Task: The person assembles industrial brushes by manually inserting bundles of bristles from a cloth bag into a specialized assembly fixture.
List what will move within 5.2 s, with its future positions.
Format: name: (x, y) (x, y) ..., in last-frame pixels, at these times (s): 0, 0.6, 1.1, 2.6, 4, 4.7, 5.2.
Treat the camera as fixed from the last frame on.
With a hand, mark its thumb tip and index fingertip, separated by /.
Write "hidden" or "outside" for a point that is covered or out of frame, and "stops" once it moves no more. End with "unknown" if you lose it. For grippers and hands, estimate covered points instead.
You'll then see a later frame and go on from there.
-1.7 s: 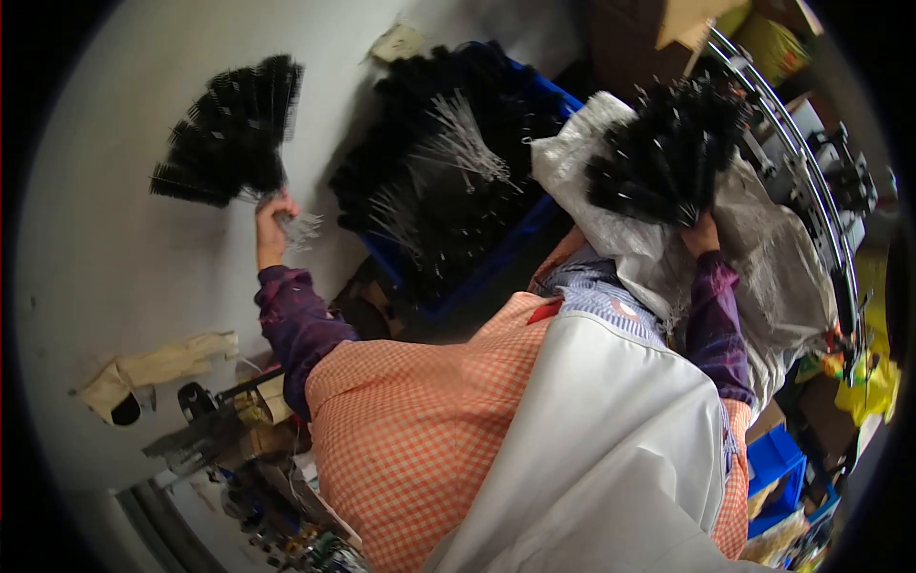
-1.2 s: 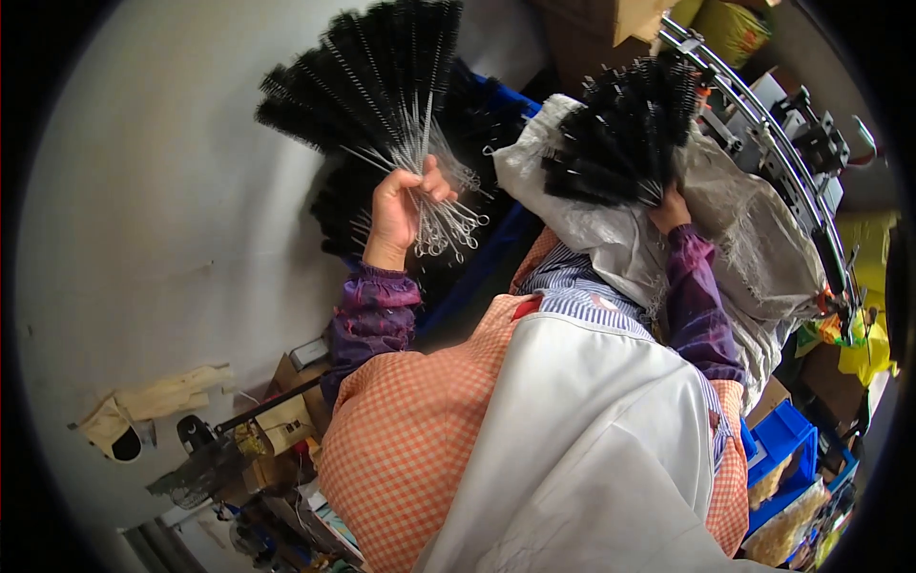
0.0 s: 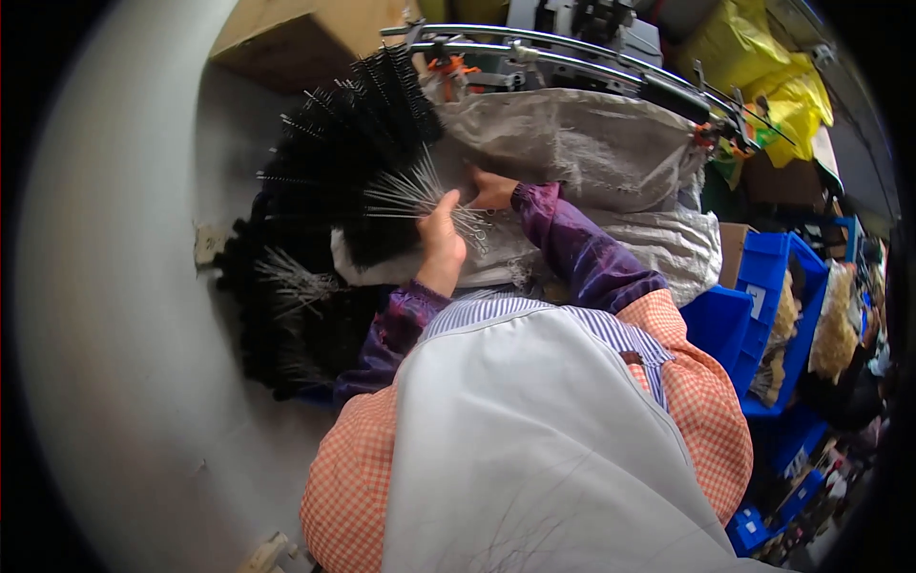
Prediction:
bundle of black wire-handled brushes: (358, 179) (385, 149) (366, 133) (426, 99) stops
black wire-handled brush: hidden hidden hidden hidden hidden (341, 42) (566, 130)
left hand: (456, 189)/(441, 185) (467, 171)/(467, 175) (408, 178)/(412, 187) (484, 132)/(491, 115) (461, 47)/(450, 32) outside (547, 71)/(544, 55)
right hand: (465, 205)/(466, 156) (529, 186)/(535, 182) (455, 229)/(465, 226) (687, 171)/(685, 160) (667, 193)/(665, 194) (647, 166)/(647, 143) (571, 159)/(560, 110)

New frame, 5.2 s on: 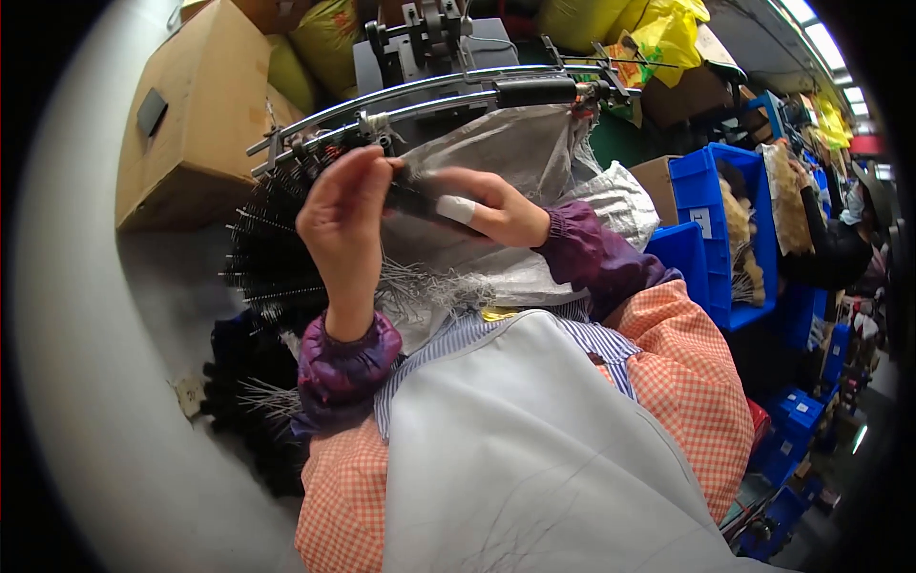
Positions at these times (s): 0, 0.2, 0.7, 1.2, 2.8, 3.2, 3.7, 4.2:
black wire-handled brush: (426, 201) (522, 117) (507, 44) (506, 46) (518, 42) (516, 42) (497, 42) (473, 42)
sliding fixture carriage with black grip: (537, 92) (537, 92) (537, 92) (537, 92) (537, 92) (537, 92) (515, 93) (486, 95)
left hand: (381, 165)/(375, 147) (382, 198)/(374, 180) (359, 218)/(358, 212) (357, 220)/(357, 216) (377, 224)/(376, 219) (380, 225)/(379, 221) (387, 225)/(386, 221) (389, 226)/(386, 222)
right hand: (446, 219)/(421, 173) (522, 130)/(517, 106) (517, 50)/(507, 38) (518, 51)/(507, 37) (542, 54)/(553, 35) (545, 48)/(549, 33) (530, 50)/(529, 34) (505, 51)/(508, 37)

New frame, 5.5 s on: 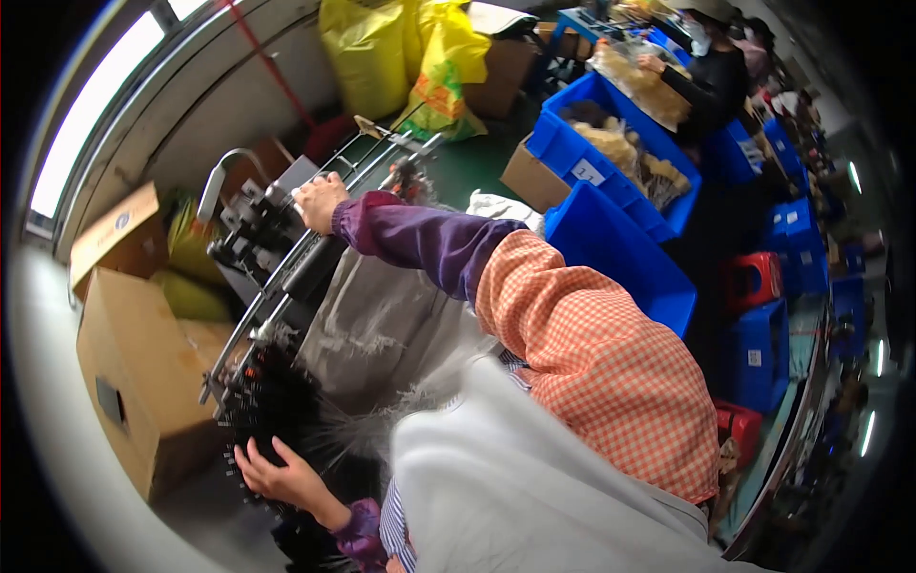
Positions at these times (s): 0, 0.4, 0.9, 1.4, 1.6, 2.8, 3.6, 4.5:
black wire-handled brush: (279, 229) (328, 171) (337, 156) (419, 332) (416, 338) (395, 386) stops
black wire-handled brush: hidden hidden (271, 441) (253, 484) (336, 374) (327, 175) (325, 167) (332, 160)
sliding fixture carriage with black grip: (303, 268) (359, 218) (380, 194) stops
left hand: (271, 437)/(249, 436) (253, 442)/(226, 445) (228, 447)/(223, 442) (200, 513)/(188, 504) (271, 395)/(259, 387) (303, 408)/(300, 401) (307, 408)/(304, 403) unknown
right hand: (308, 206)/(307, 196) (350, 163)/(346, 152) (364, 124)/(361, 120) (428, 248)/(404, 246) (370, 340)/(327, 328) (339, 172)/(323, 166) (343, 156)/(323, 137) (360, 146)/(354, 132)

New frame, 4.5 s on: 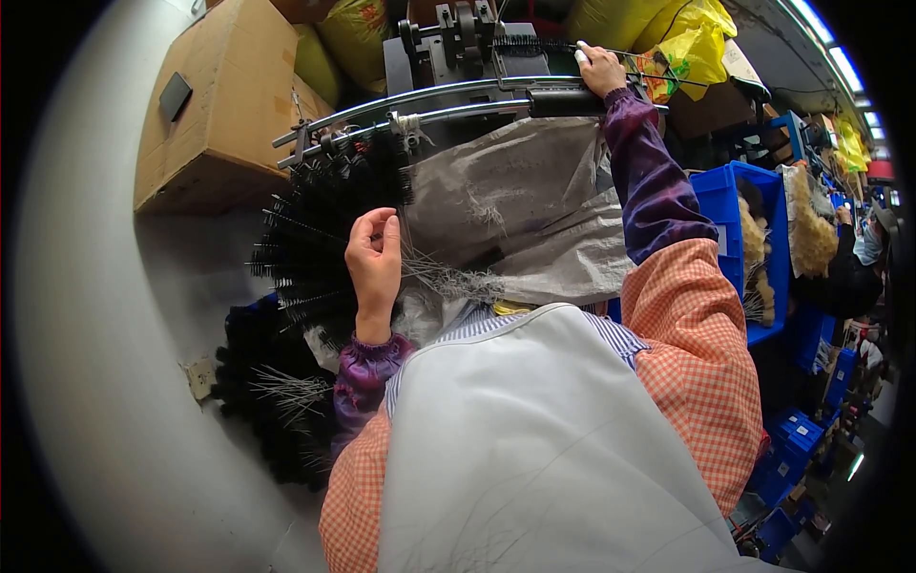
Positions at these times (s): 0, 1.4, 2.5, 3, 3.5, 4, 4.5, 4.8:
black wire-handled brush: (545, 46) (454, 54) (534, 47) (504, 258) stops
black wire-handled brush: hidden hidden (271, 264) (470, 199) (537, 53) stops
sliding fixture carriage with black grip: (568, 103) (459, 113) (564, 102) stops
right hand: (576, 54)/(578, 41) (482, 60)/(488, 49) (593, 48)/(588, 41) (516, 181)/(487, 151) (549, 59)/(542, 46) stops

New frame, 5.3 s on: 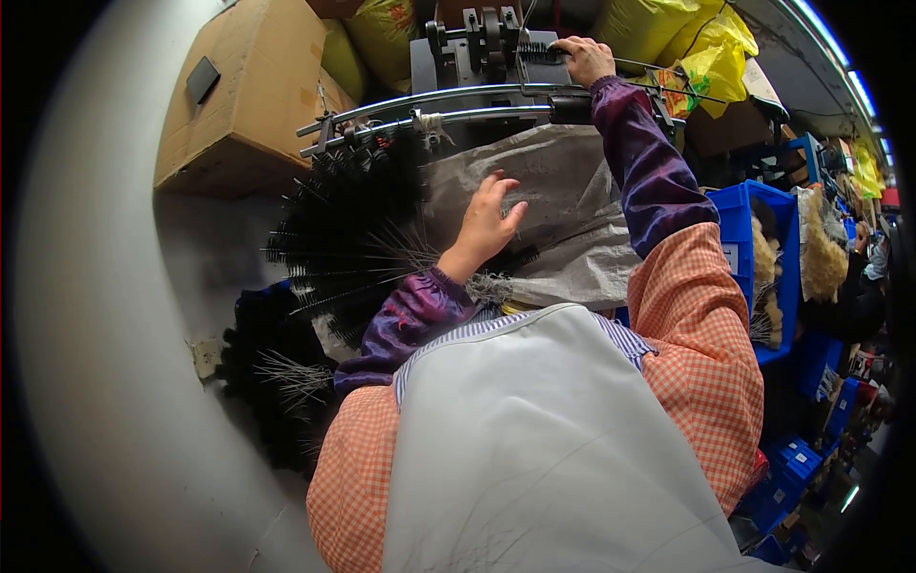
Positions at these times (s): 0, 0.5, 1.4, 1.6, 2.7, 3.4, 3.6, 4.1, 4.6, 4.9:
black wire-handled brush: (552, 53) (570, 55) (478, 56) (477, 55) (580, 67) (513, 259) stops
black wire-handled brush: hidden hidden hidden hidden (299, 191) (563, 59) stops
sliding fixture carriage with black grip: (587, 110) (587, 110) (481, 114) (481, 114) (589, 110) stops
left hand: (523, 206)/(515, 184) (522, 210)/(516, 190) (374, 176)/(348, 158) (368, 165)/(333, 144) (251, 170)/(222, 155) (424, 167)/(409, 150) (416, 173)/(405, 160) (413, 179)/(403, 167) stops
right hand: (568, 57)/(556, 41) (595, 67)/(604, 51) (509, 61)/(515, 50) (509, 61)/(514, 48) (648, 77)/(643, 72) (575, 65)/(563, 52) (569, 64)/(559, 51) (571, 66)/(562, 51) (568, 66)/(557, 52) (565, 57)/(550, 43)

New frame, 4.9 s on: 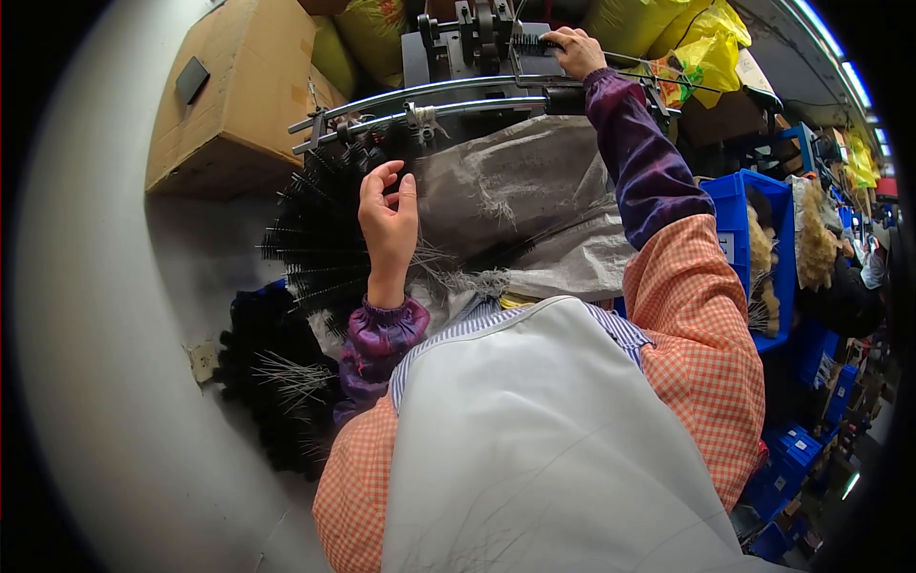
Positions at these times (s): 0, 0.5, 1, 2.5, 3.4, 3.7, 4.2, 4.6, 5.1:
black wire-handled brush: (551, 46) (559, 45) (561, 46) (467, 51) (565, 47) (576, 59) (517, 234) stops
black wire-handled brush: hidden hidden hidden hidden (309, 212) (279, 250) (491, 166) (554, 51) (551, 53)
sliding fixture carriage with black grip: (581, 100) (581, 100) (581, 100) (472, 108) (582, 102) stops
left hand: (409, 177)/(401, 167) (406, 176)/(398, 166) (407, 175)/(402, 166) (339, 171)/(309, 160) (251, 193)/(242, 178) (189, 284)/(180, 263) (461, 156)/(438, 131) (408, 174)/(394, 160) (404, 179)/(396, 167)
right hand: (557, 49)/(541, 35) (589, 59)/(597, 41) (587, 58)/(596, 40) (498, 56)/(503, 47) (612, 51)/(609, 43) (646, 70)/(643, 62) (506, 179)/(484, 163) (568, 59)/(558, 43) (564, 59)/(555, 45)

